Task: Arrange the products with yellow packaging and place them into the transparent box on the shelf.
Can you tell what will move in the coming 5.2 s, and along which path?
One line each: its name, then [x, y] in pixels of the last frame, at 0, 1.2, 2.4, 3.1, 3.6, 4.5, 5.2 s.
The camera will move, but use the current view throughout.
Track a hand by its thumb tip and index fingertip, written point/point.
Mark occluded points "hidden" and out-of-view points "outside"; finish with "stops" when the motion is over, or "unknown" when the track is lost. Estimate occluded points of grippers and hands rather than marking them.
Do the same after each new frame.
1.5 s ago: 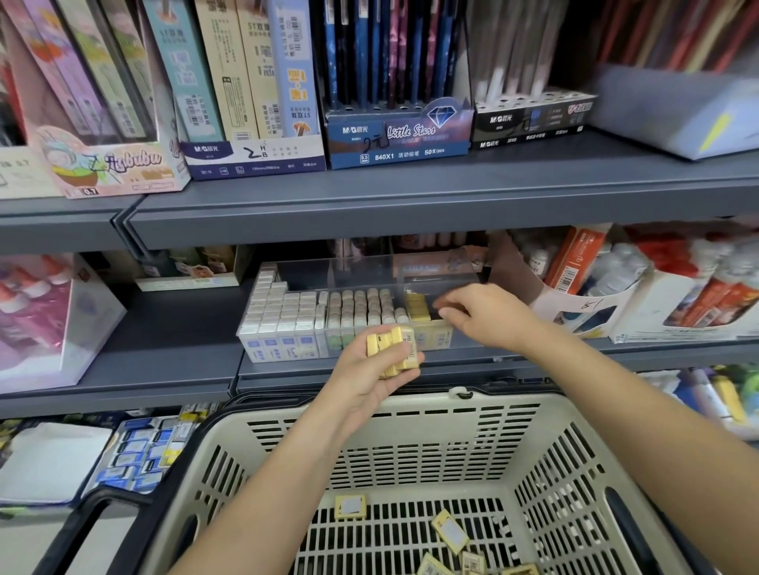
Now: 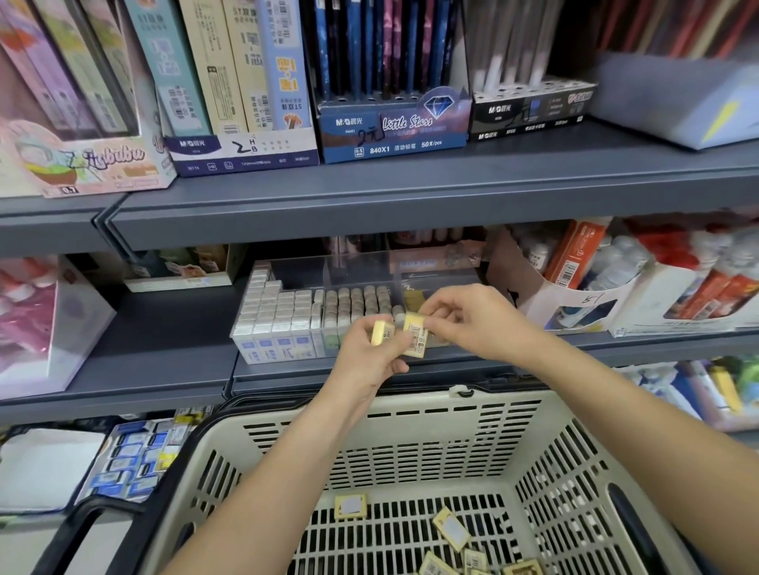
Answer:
yellow eraser: [381, 333] [417, 330] hidden hidden hidden hidden hidden
yellow eraser: [451, 529] [451, 529] [451, 529] [441, 515] [399, 516] [380, 534] [371, 523]
yellow eraser: hidden hidden outside outside [374, 542] [356, 549] hidden
yellow eraser: [435, 567] [435, 567] [435, 567] [435, 567] [435, 567] [441, 573] [383, 536]
left hand: [409, 332]/[397, 321] [417, 334]/[415, 319] [401, 489]/[402, 473] outside [390, 519]/[400, 508] [384, 517]/[379, 509] [402, 529]/[384, 507]
right hand: [418, 323]/[416, 321] [418, 314]/[415, 312] [423, 464]/[419, 462] [445, 531]/[433, 492] [391, 542]/[397, 497] [429, 556]/[430, 539] [391, 537]/[402, 516]

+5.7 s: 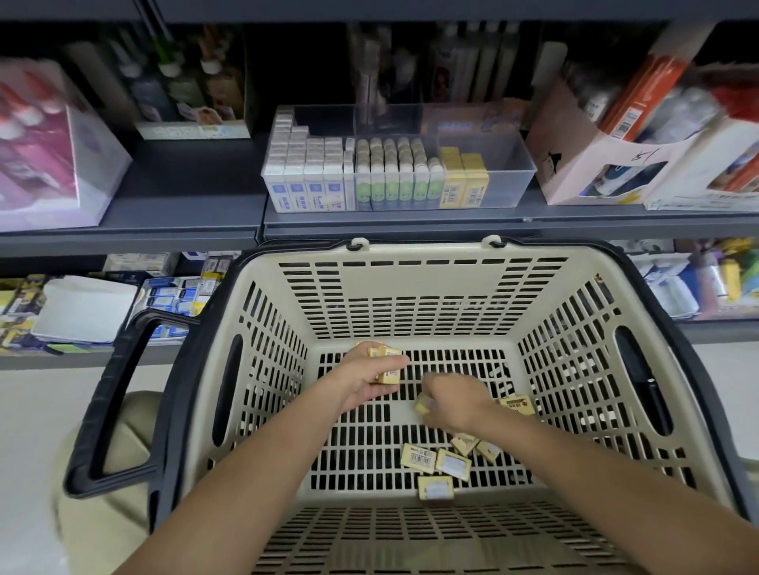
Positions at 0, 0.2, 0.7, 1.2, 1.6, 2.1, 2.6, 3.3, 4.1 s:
yellow eraser: [382, 357] [388, 345] [422, 272] [399, 169] [405, 175] [445, 170] [451, 176] [461, 185] [500, 162]
yellow eraser: hidden hidden [421, 273] [392, 152] [397, 152] [442, 143] [445, 154] [449, 168] [440, 173]
yellow eraser: [389, 370] [395, 358] [438, 264] [416, 171] [422, 174] [467, 171] [506, 159] hidden hidden
yellow eraser: [423, 405] [438, 365] [475, 260] [491, 126] [471, 158] hidden hidden hidden hidden
left hand: [410, 362]/[395, 349] [419, 350]/[404, 340] [444, 262]/[443, 260] [419, 172]/[410, 169] [426, 178]/[419, 169] [467, 164]/[459, 166] [436, 181]/[437, 180] [461, 181]/[463, 179] [435, 196]/[444, 178]
right hand: [425, 411]/[427, 393] [435, 365]/[430, 357] [481, 255]/[475, 246] [498, 130]/[492, 117] [476, 149]/[472, 155] [467, 166]/[455, 163] [510, 156]/[506, 151] [491, 152]/[481, 156] [507, 154]/[498, 156]

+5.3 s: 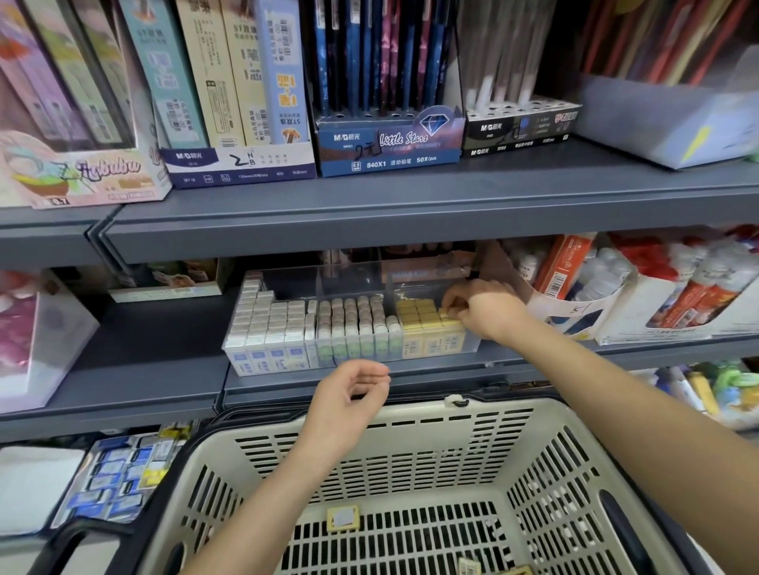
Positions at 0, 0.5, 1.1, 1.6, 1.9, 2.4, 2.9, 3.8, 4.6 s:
yellow eraser: [343, 518] [343, 518] [352, 533] [376, 543] [392, 550] [386, 541] [375, 530] stops
yellow eraser: hidden outside outside [407, 544] [409, 546] [398, 568] [387, 544] [381, 540] [382, 537]
yellow eraser: hidden outside outside outside outside outside [410, 538] [393, 534] [392, 532]
yellow eraser: [468, 568] [468, 568] [468, 568] [468, 568] [468, 568] [468, 568] [468, 568] [410, 528] [406, 524]
left hand: [386, 384]/[389, 371] [386, 458]/[391, 447] [355, 548]/[350, 507] [394, 536]/[399, 525] [410, 540]/[409, 537] [415, 569]/[410, 549] [416, 546]/[411, 524] [408, 535]/[403, 523] [414, 549]/[406, 522]
right hand: [453, 305]/[441, 306] [451, 338]/[440, 332] outside/[436, 564] [420, 528]/[416, 514] [412, 524]/[404, 521] outside [413, 539]/[416, 537] [411, 536]/[412, 527] outside

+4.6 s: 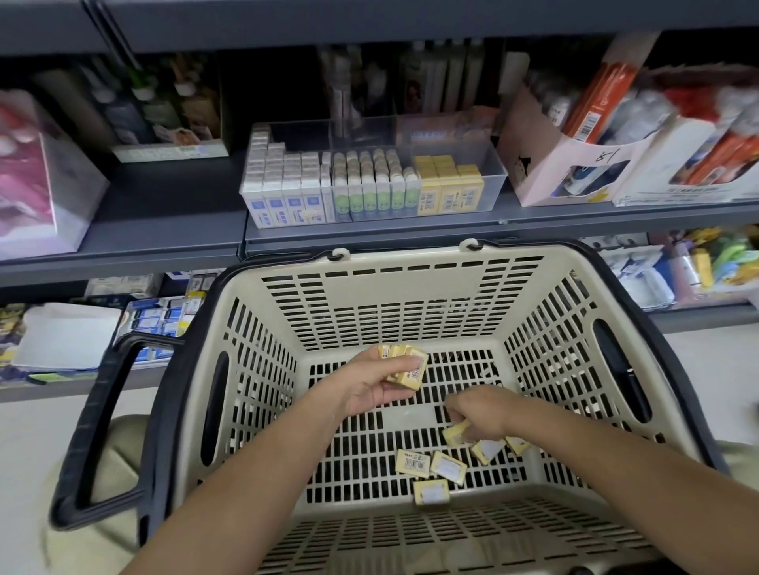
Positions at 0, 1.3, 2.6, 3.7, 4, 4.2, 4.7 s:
yellow eraser: [385, 353] [345, 218] [355, 197] [359, 193] [360, 189] [361, 191] [397, 204]
yellow eraser: [397, 356] [360, 217] [368, 196] [372, 189] [373, 186] [375, 187] [414, 213]
yellow eraser: [404, 359] [374, 218] [383, 188] [393, 186] [392, 185] [395, 186] [445, 204]
yellow eraser: [413, 368] [389, 234] [397, 208] [465, 147] [465, 160] stops
yellow eraser: [458, 433] [452, 240] hidden hidden hidden hidden hidden
left hand: [424, 367]/[415, 355] [395, 226]/[374, 205] [404, 200]/[385, 189] [398, 185]/[391, 185] [396, 184]/[391, 183] [400, 185]/[393, 186] [431, 204]/[431, 200]
right hand: [461, 436]/[457, 421] [461, 238]/[455, 224] [449, 148]/[444, 150] [475, 144]/[468, 136] [477, 155]/[459, 157] [461, 150]/[454, 149] [447, 189]/[443, 188]

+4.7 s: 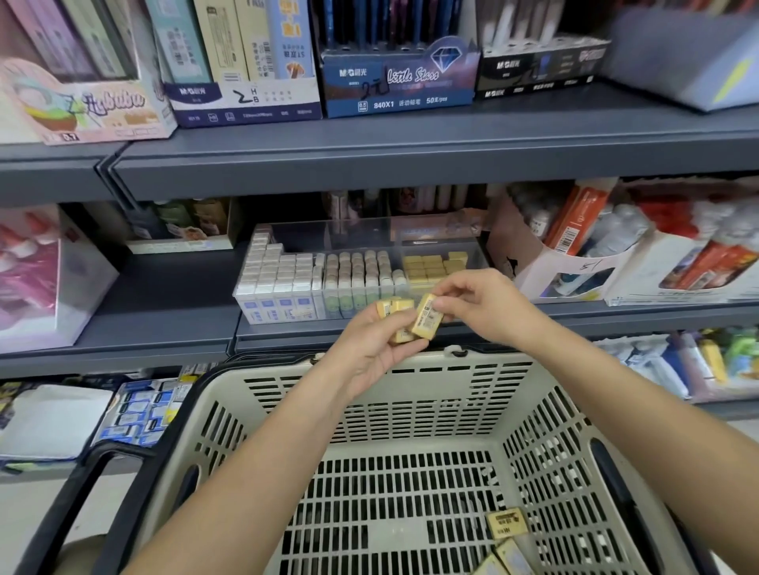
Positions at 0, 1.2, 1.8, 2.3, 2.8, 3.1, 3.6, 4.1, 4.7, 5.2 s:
yellow eraser: [384, 309] [354, 292] [366, 302] [366, 302] [366, 301] [365, 301] [380, 287] [359, 256] [393, 258] [416, 227]
yellow eraser: [401, 318] [373, 301] [385, 309] [385, 310] [385, 310] [384, 310] [403, 294] [417, 236] [414, 244] [411, 251]
yellow eraser: [428, 317] [473, 241] hidden hidden hidden hidden hidden hidden hidden hidden
left hand: [416, 311]/[418, 304] [383, 296]/[379, 280] [393, 304]/[390, 290] [394, 303]/[390, 290] [394, 303]/[389, 289] [393, 301]/[390, 289] [409, 284]/[414, 278] [364, 260]/[367, 248] [396, 262]/[392, 250] [375, 283]/[356, 269]
right hand: [432, 297]/[429, 296] [466, 237]/[463, 242] [454, 249]/[464, 254] [449, 249]/[449, 254] [450, 255]/[441, 254] [454, 255]/[454, 253] [407, 275]/[400, 276] [423, 227]/[421, 229] [395, 243]/[388, 240] [423, 219]/[419, 214]

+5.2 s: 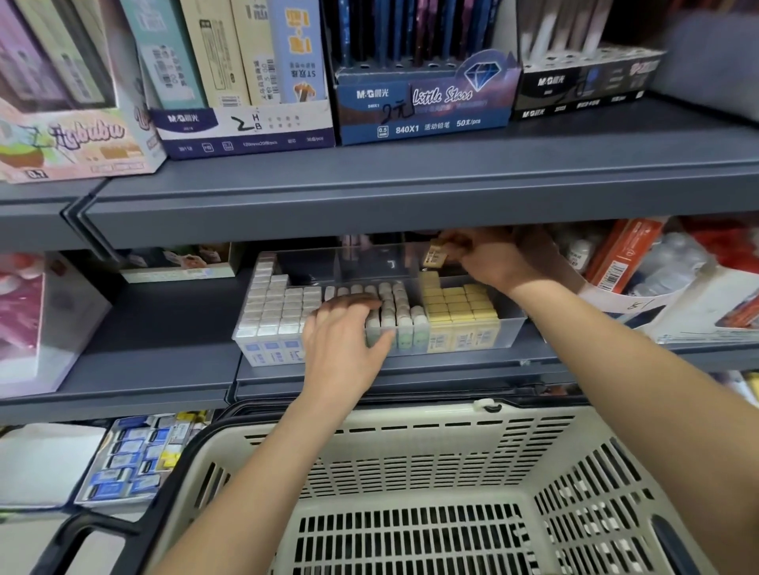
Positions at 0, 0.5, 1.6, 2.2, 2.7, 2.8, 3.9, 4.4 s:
yellow eraser: [435, 255] [428, 273] hidden hidden hidden hidden hidden hidden
left hand: [392, 321]/[370, 304] [387, 336]/[383, 310] outside outside outside outside outside outside/[417, 572]
right hand: [443, 247]/[438, 241] [447, 257]/[433, 255] outside outside outside outside outside outside

